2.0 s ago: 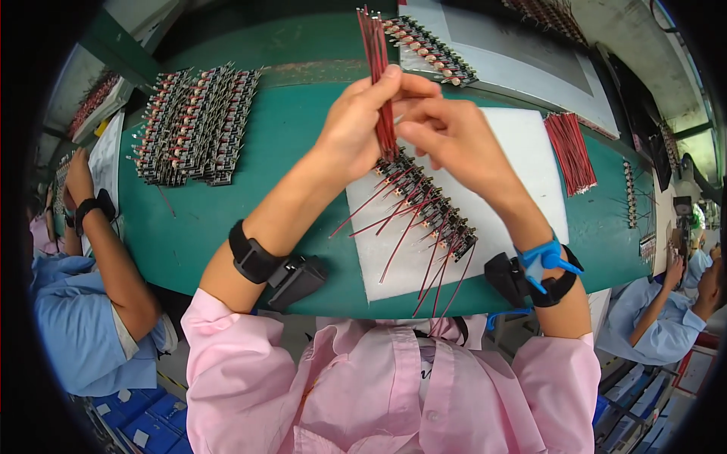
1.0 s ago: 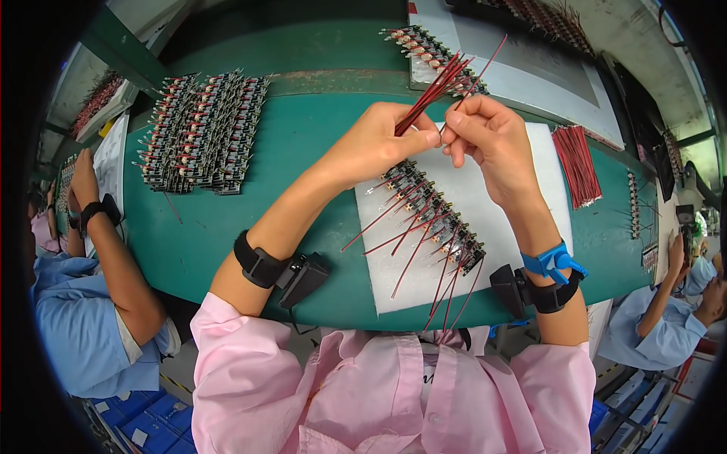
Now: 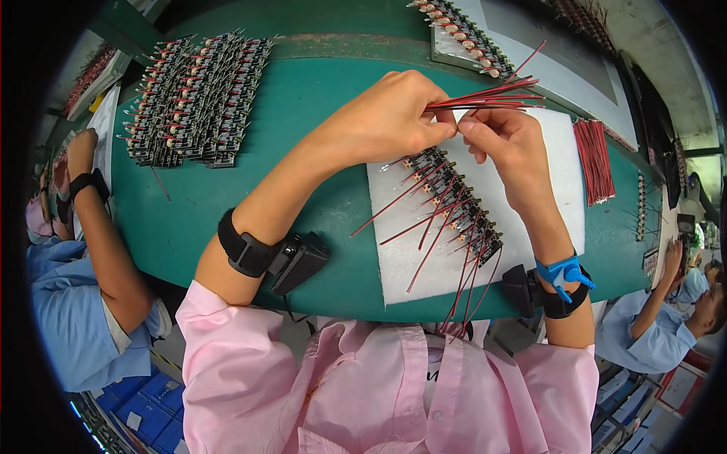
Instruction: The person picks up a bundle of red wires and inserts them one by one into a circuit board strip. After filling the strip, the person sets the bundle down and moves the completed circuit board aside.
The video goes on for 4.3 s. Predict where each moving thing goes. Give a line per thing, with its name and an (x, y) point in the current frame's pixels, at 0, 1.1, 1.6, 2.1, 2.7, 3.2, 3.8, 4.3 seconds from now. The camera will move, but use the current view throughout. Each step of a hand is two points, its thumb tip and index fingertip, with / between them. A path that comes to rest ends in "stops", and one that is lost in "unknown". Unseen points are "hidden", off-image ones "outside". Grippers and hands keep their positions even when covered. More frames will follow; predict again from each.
bundle of red wires: (460, 103) (438, 80) (435, 75) (435, 74) (403, 31) (384, 61) (384, 39) (439, 68)
single red wire: hidden (477, 95) (476, 93) (476, 94) (455, 153) (405, 200) stops
single red wire: hidden hidden hidden hidden hidden hidden (457, 60) (491, 41)
left hand: (453, 130)/(442, 131) (439, 112)/(414, 113) (439, 106)/(412, 108) (442, 103)/(414, 107) (433, 55)/(417, 70) (403, 39)/(429, 65) (408, 38)/(431, 66) (457, 103)/(445, 108)

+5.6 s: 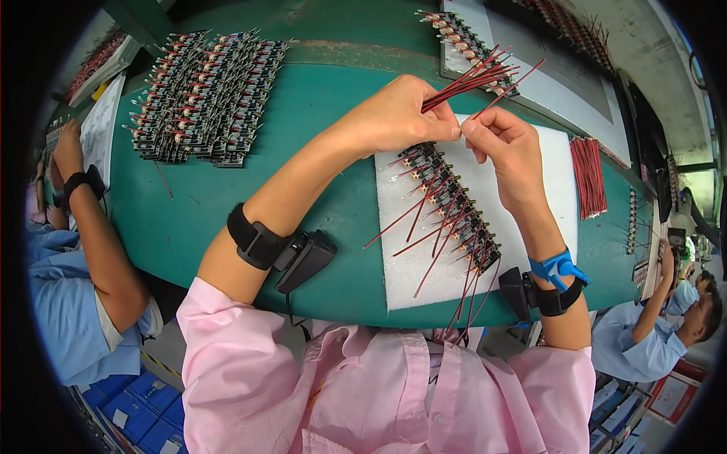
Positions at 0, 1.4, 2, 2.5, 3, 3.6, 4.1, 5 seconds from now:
bundle of red wires: (448, 93) (428, 81) (442, 83) (389, 212) (397, 207) (399, 208) (401, 208) (374, 163)
single red wire: (505, 92) (483, 99) (478, 101) (485, 102) (485, 102) (482, 107) (477, 117) (485, 119)
left hand: (458, 137)/(441, 139) (445, 116)/(428, 120) (444, 121)/(413, 126) (376, 196)/(363, 188) (373, 197)/(364, 192) unknown
right hand: (465, 124)/(468, 134) (443, 141)/(451, 150) (444, 140)/(452, 147) (442, 142)/(450, 150) (441, 141)/(448, 149) (443, 145)/(448, 146) (441, 147)/(446, 143) (445, 152)/(448, 149)

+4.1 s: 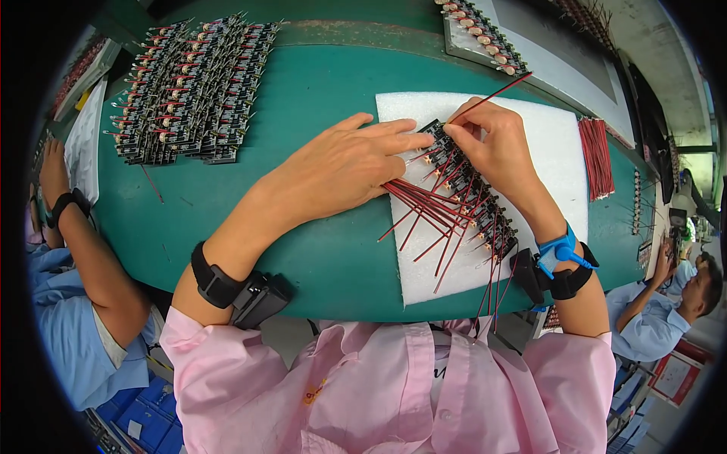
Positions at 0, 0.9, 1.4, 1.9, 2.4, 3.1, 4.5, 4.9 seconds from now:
bundle of red wires: (411, 195) (382, 148) (341, 72) (400, 90) (400, 87) (487, 84) outside outside
circuit board strip: (471, 187) (471, 187) (471, 187) (460, 181) (478, 181) (616, 198) (629, 194) (629, 194)
single red wire: (488, 96) (497, 99) (418, 169) hidden hidden hidden hidden hidden
left hand: (387, 180)/(384, 177) (362, 157)/(361, 153) (355, 87)/(352, 93) (403, 116)/(381, 112) (410, 124)/(395, 129) (510, 120)/(488, 123) outside/(268, 32) outside
right hand: (451, 128)/(455, 124) (455, 134)/(457, 131) (462, 132)/(462, 126) (517, 259)/(502, 252) (517, 242)/(508, 241) (617, 245)/(615, 242) (586, 255)/(577, 267) (530, 96)/(523, 103)

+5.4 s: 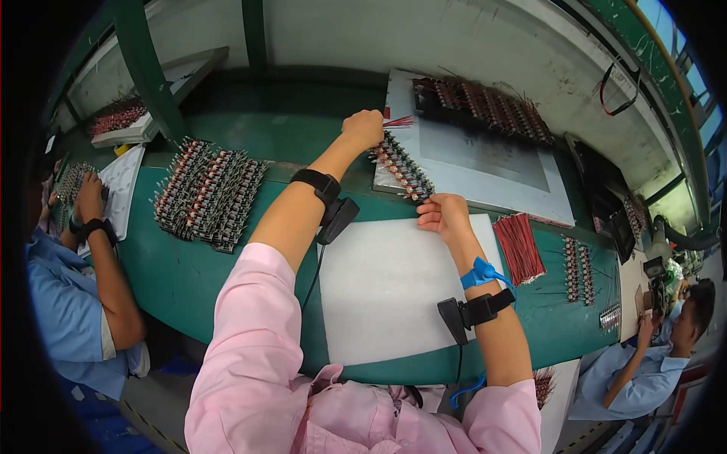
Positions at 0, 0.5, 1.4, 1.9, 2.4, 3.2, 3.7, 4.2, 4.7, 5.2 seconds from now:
bundle of red wires: (389, 124) (371, 195) (396, 270) (333, 282) (420, 311) (420, 321) (407, 283) (413, 339) (405, 381) (405, 378)
circuit board strip: (402, 167) (394, 261) (380, 289) stops
single red wire: hidden hidden hidden (461, 288) (466, 293) (470, 307) (457, 294) (467, 300) stops
left hand: (381, 133)/(373, 127) (361, 203)/(347, 195) (404, 262)/(422, 282) (354, 283)/(351, 307) (414, 319)/(411, 320) (404, 330)/(408, 326) (403, 299)/(400, 300) (405, 325)/(388, 317) (397, 367)/(388, 347) (401, 363)/(388, 345)
right hand: (433, 196)/(426, 201) (442, 295)/(433, 305) (401, 302)/(399, 309) (438, 303)/(438, 307) (433, 311)/(432, 309) (424, 326)/(422, 321) (438, 311)/(440, 308) (436, 316)/(437, 312) stops

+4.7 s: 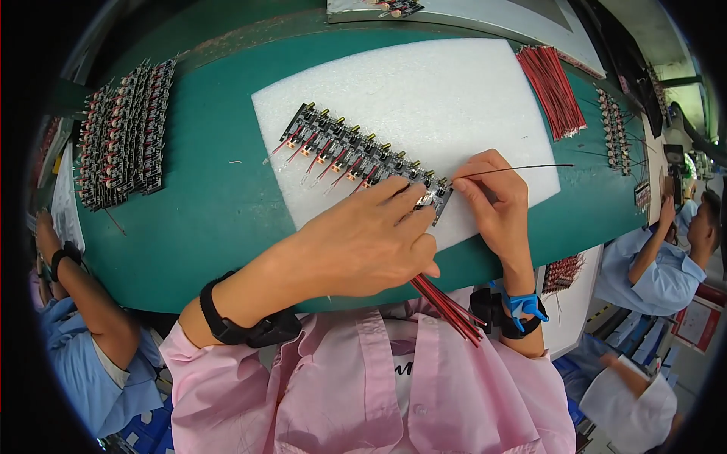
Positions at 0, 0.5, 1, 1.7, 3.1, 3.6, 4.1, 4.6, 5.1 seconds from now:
bundle of red wires: (434, 296) (433, 293) (432, 292) (429, 291) (417, 79) (429, 100) (435, 111) (441, 126) (438, 117)
single red wire: (513, 168) (508, 166) (508, 169) (496, 204) (442, 259) stops
single red wire: hidden hidden hidden hidden (455, 66) (519, 83) (511, 104) (529, 111) (505, 127)
right hand: (457, 184)/(458, 178) (457, 183)/(458, 178) (460, 183)/(459, 177) (457, 185)/(458, 177) (449, 127)/(445, 141) (470, 118)/(457, 127) (461, 135)/(457, 141) (453, 156)/(454, 156) (448, 174)/(453, 172)

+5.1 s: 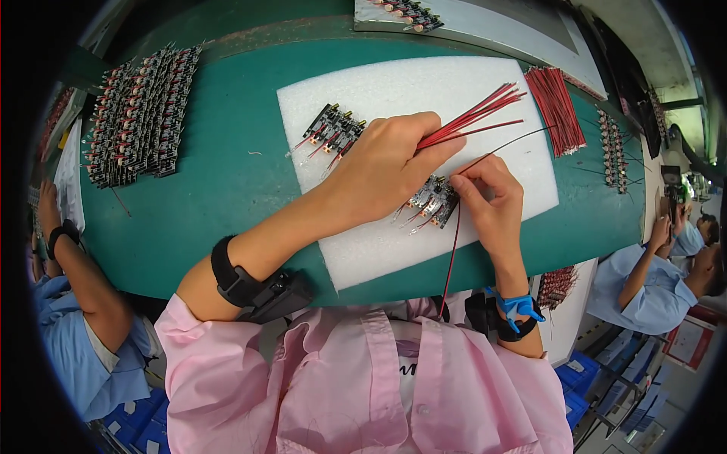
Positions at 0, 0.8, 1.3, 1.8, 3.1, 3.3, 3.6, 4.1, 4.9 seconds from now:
bundle of red wires: (454, 127) (450, 117) (397, 60) (422, 96) (447, 118) (448, 116) (448, 112) (444, 112) (453, 130)
single red wire: (513, 141) (507, 142) (470, 188) (422, 248) stops
single red wire: hidden hidden hidden hidden (511, 83) (505, 83) (519, 104) (516, 108) (512, 121)
left hand: (458, 143)/(427, 160) (454, 136)/(428, 158) (425, 91)/(406, 135) (437, 91)/(465, 115) (467, 154)/(456, 159) (464, 155)/(452, 159) (464, 158)/(451, 161) (459, 156)/(451, 160) (444, 167)/(434, 168)
right hand: (457, 181)/(461, 181) (456, 182)/(459, 180) (457, 188)/(458, 178) (454, 161)/(452, 158) (482, 131)/(476, 136) (476, 139)/(472, 144) (475, 143)/(470, 145) (472, 147)/(467, 152) (458, 167)/(460, 167)

